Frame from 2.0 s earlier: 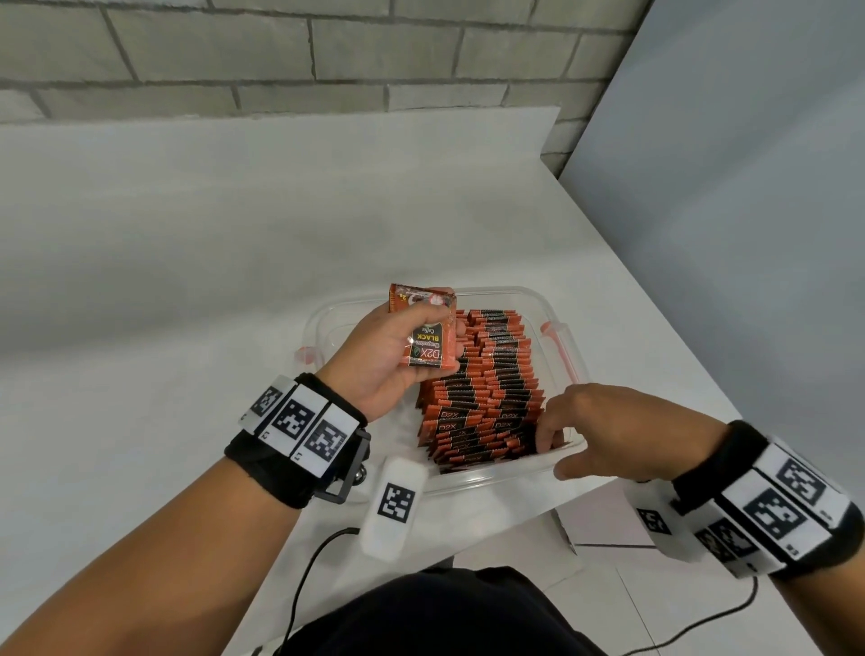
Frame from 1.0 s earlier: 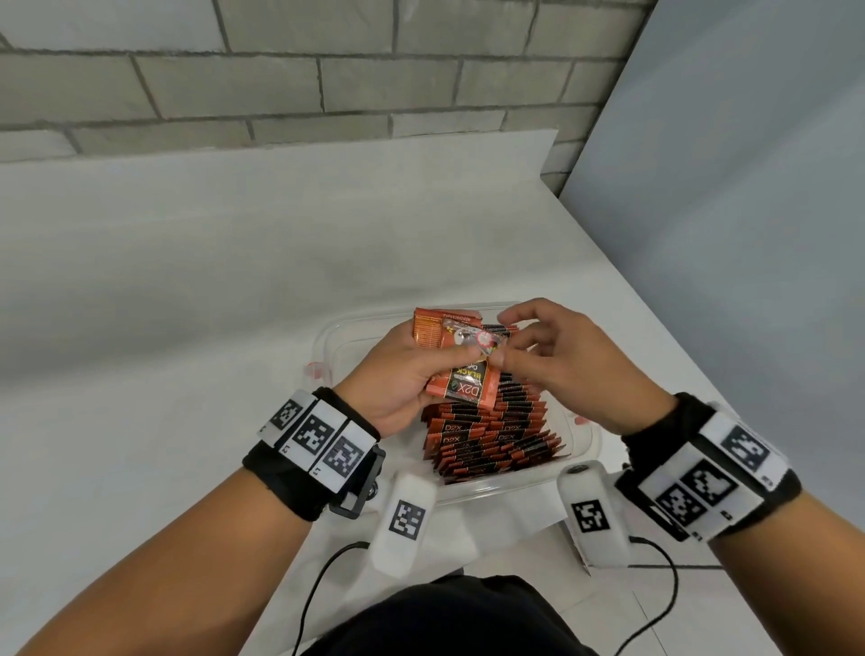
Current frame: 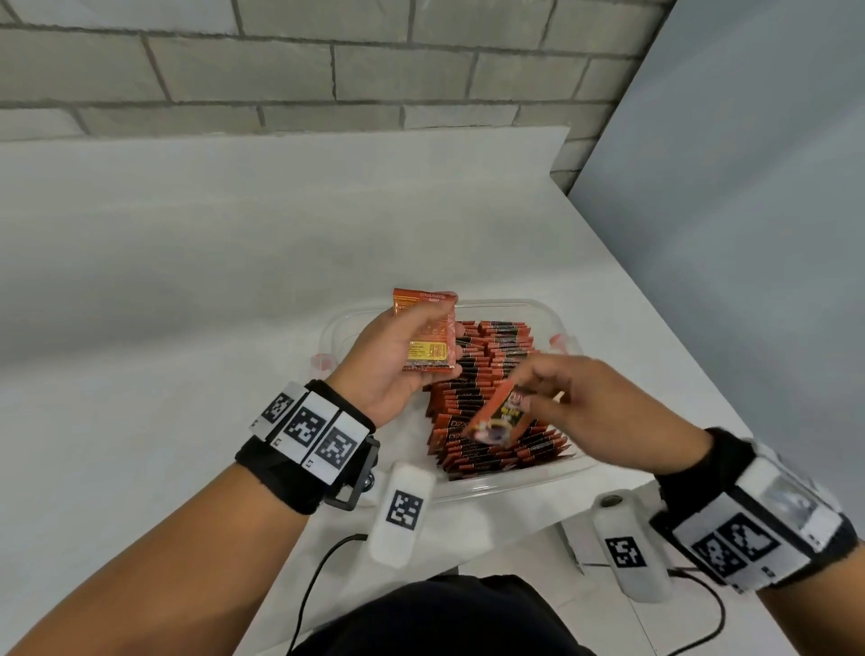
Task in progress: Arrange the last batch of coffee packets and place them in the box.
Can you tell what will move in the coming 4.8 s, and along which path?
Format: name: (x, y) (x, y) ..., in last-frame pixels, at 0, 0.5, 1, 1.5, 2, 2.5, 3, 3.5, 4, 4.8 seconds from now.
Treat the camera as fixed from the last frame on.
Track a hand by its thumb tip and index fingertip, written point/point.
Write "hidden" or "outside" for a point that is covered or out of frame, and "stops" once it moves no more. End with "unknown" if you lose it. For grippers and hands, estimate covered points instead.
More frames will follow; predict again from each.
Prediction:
small bunch of orange coffee packets: (427, 330) (428, 333) (427, 331) (424, 330) (423, 329) (426, 334) (431, 324) (421, 311) (429, 316) (447, 340)
orange and black coffee packet: (499, 415) (481, 465) hidden hidden hidden hidden hidden hidden hidden hidden
orange and black coffee packet: hidden hidden hidden hidden hidden hidden (471, 352) (466, 334) (482, 322) (553, 439)
left hand: (454, 305)/(463, 302) (455, 307)/(463, 307) (452, 305)/(462, 303) (447, 304)/(456, 305) (446, 306)/(454, 308) (449, 308)/(458, 311) (479, 332)/(482, 319) (462, 322)/(468, 294) (478, 339)/(485, 306) (473, 316)/(482, 310)
right hand: (517, 401)/(508, 406) (490, 446)/(465, 450) (492, 453)/(480, 462) (487, 460)/(490, 455) (491, 459)/(475, 461) (490, 488)/(474, 470) (481, 336)/(480, 301) (482, 370)/(477, 330) (502, 330)/(501, 308) (557, 416)/(520, 430)

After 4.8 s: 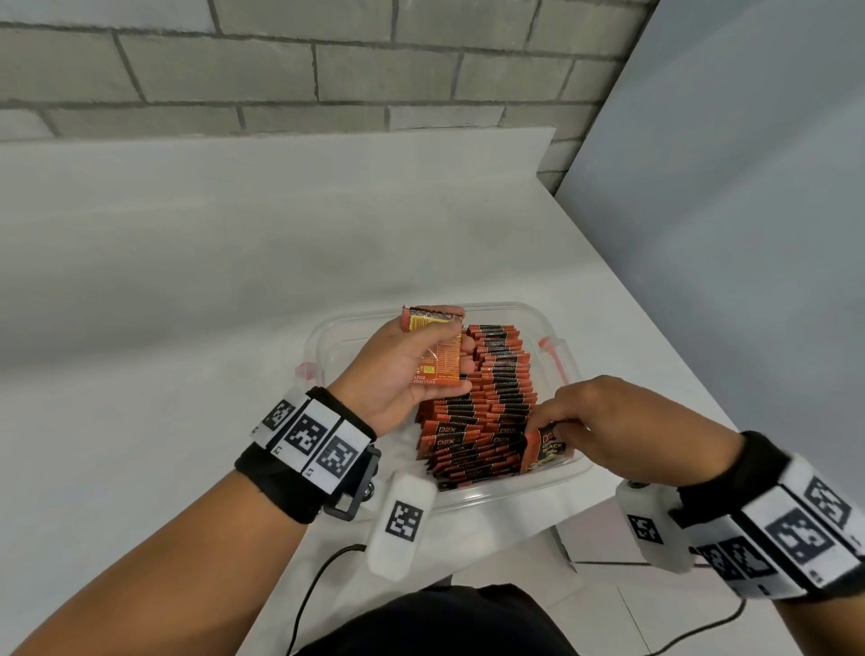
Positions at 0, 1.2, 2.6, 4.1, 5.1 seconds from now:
small bunch of orange coffee packets: (435, 346) (429, 343) (455, 354) (493, 452) hidden
left hand: (462, 322)/(471, 315) (453, 316)/(462, 312) (456, 334)/(467, 328) (431, 361)/(412, 379) (438, 380)/(416, 396)
right hand: (548, 421)/(511, 436) (535, 439)/(527, 449) (500, 359)/(499, 334) (503, 436)/(480, 427) (486, 483)/(470, 472)

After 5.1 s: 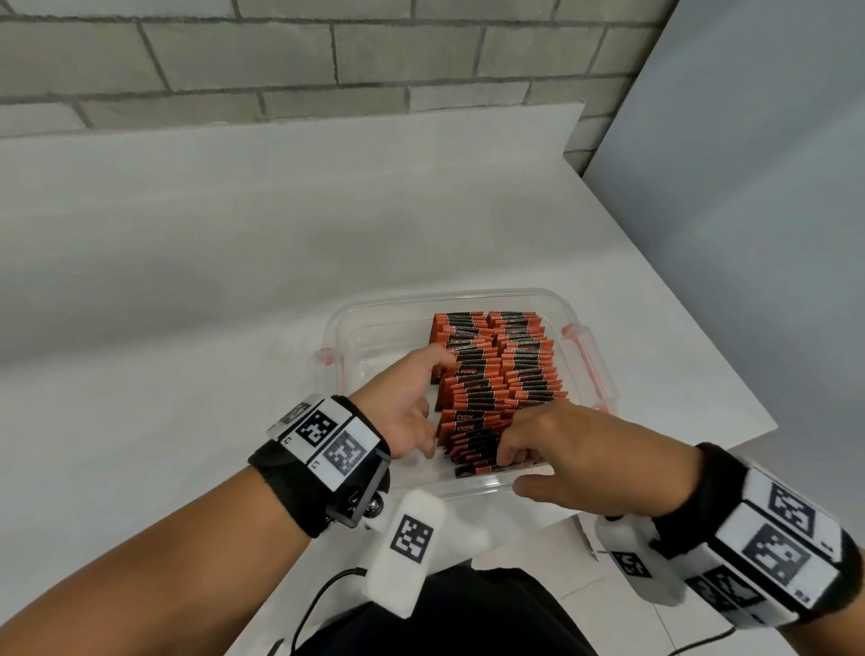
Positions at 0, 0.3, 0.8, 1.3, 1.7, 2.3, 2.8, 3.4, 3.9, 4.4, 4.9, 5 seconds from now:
left hand: (457, 367)/(435, 383) (461, 371)/(447, 385) (461, 369)/(448, 383) (468, 370)/(473, 387) (473, 376)/(481, 385) (478, 400)/(490, 391) (477, 399)/(488, 392) (480, 388)/(488, 387) (478, 376)/(486, 380) (471, 366)/(481, 376) (473, 371)/(482, 395) (479, 374)/(485, 396)
right hand: (503, 471)/(488, 460) (501, 478)/(490, 470) (520, 380)/(521, 356) (544, 346)/(527, 362) (548, 404)/(538, 405) (544, 398)/(540, 409) (548, 389)/(538, 405) (535, 394)/(544, 381) (509, 429)/(527, 363) (565, 376)/(546, 378) (563, 381)/(552, 384) (558, 381)/(547, 385)

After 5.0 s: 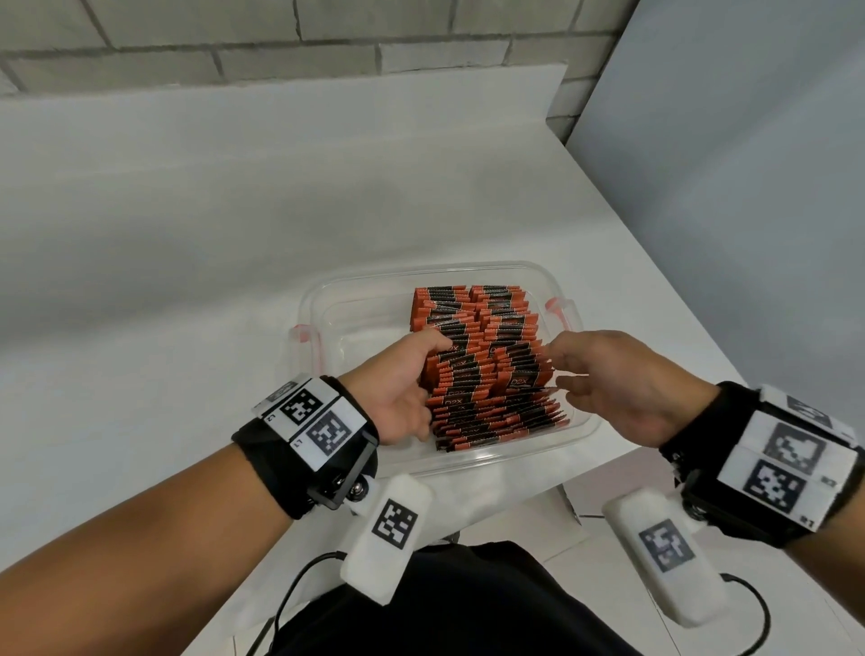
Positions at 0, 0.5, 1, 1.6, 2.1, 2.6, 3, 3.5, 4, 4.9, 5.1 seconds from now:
left hand: (458, 351)/(463, 373) (462, 354)/(467, 371) (457, 337)/(474, 359) (454, 330)/(470, 357) (436, 308)/(446, 347) (437, 294)/(454, 323) (448, 291)/(458, 314) (450, 290)/(465, 318) (438, 281)/(442, 312) (439, 275)/(455, 306) (438, 275)/(457, 307)
right hand: (538, 356)/(528, 360) (532, 354)/(517, 363) (519, 334)/(505, 352) (527, 319)/(521, 341) (521, 294)/(531, 312) (517, 292)/(531, 308) (520, 288)/(534, 308) (517, 284)/(533, 309) (524, 280)/(504, 312) (520, 274)/(496, 312) (518, 271)/(494, 309)

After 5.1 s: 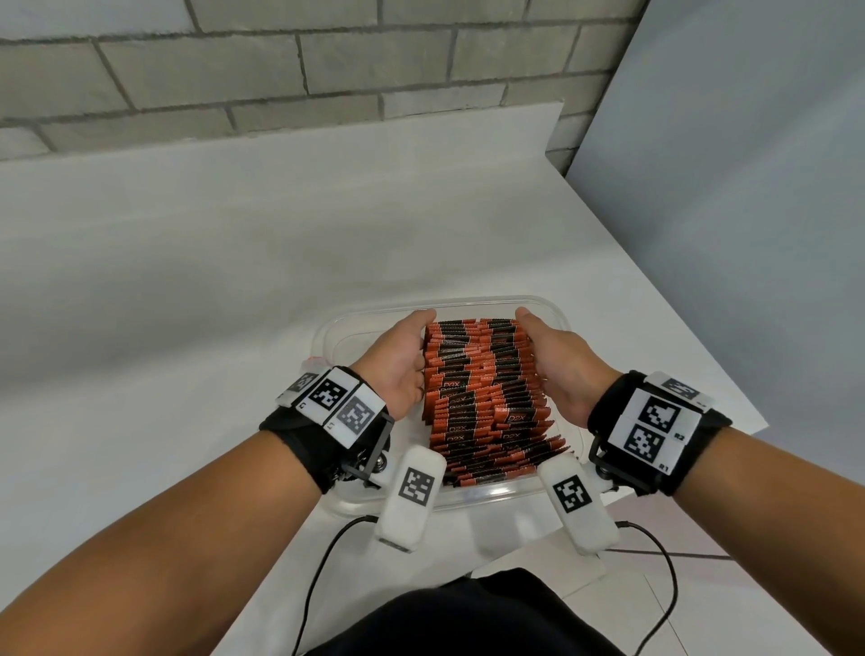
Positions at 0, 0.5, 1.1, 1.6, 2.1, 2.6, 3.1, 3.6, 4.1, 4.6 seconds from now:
left hand: (438, 314)/(457, 345) (441, 322)/(453, 350) (446, 335)/(443, 371) (439, 331)/(454, 366) (435, 328)/(450, 372) (428, 320)/(449, 368) (448, 342)/(466, 391) (446, 344)/(466, 391) (449, 346)/(461, 392) (448, 369)/(432, 395)
right hand: (517, 308)/(495, 346) (516, 308)/(494, 344) (471, 399)/(473, 390) (471, 395)/(466, 343) (462, 391)/(458, 351) (468, 380)/(462, 330) (478, 431)/(458, 372) (481, 443)/(458, 385) (485, 451)/(459, 385) (509, 479)/(469, 428)

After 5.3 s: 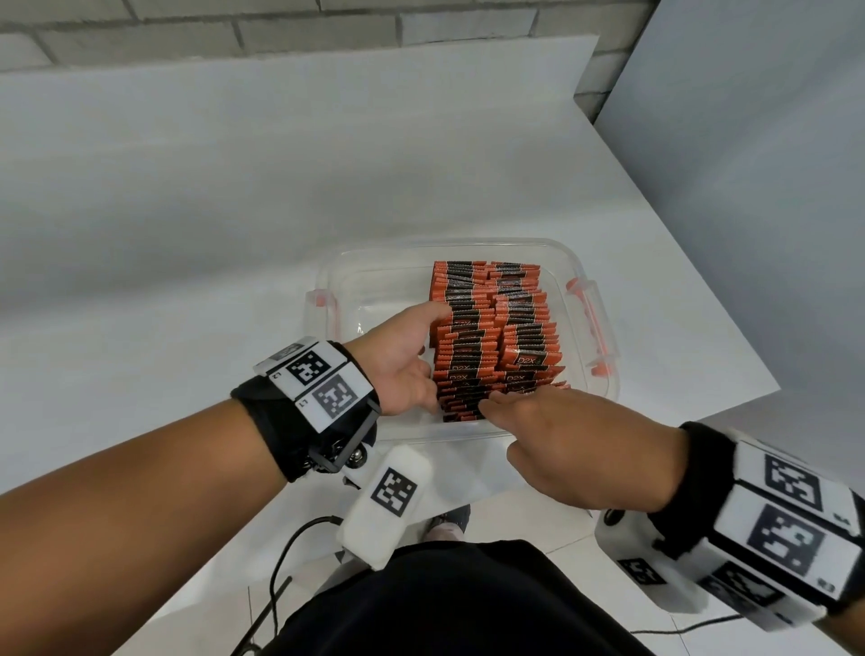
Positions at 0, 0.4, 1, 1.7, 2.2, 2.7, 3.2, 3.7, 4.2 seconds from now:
left hand: (461, 321)/(459, 350) (467, 321)/(464, 350) (470, 327)/(469, 355) (467, 322)/(469, 359) (469, 325)/(477, 361) stops
right hand: (508, 434)/(487, 425) (500, 429)/(483, 430) (508, 407)/(516, 435) (515, 394)/(494, 401) (533, 384)/(507, 384) (557, 362)/(527, 374) (562, 354)/(540, 367) (553, 356)/(535, 371) (561, 352)/(547, 365)

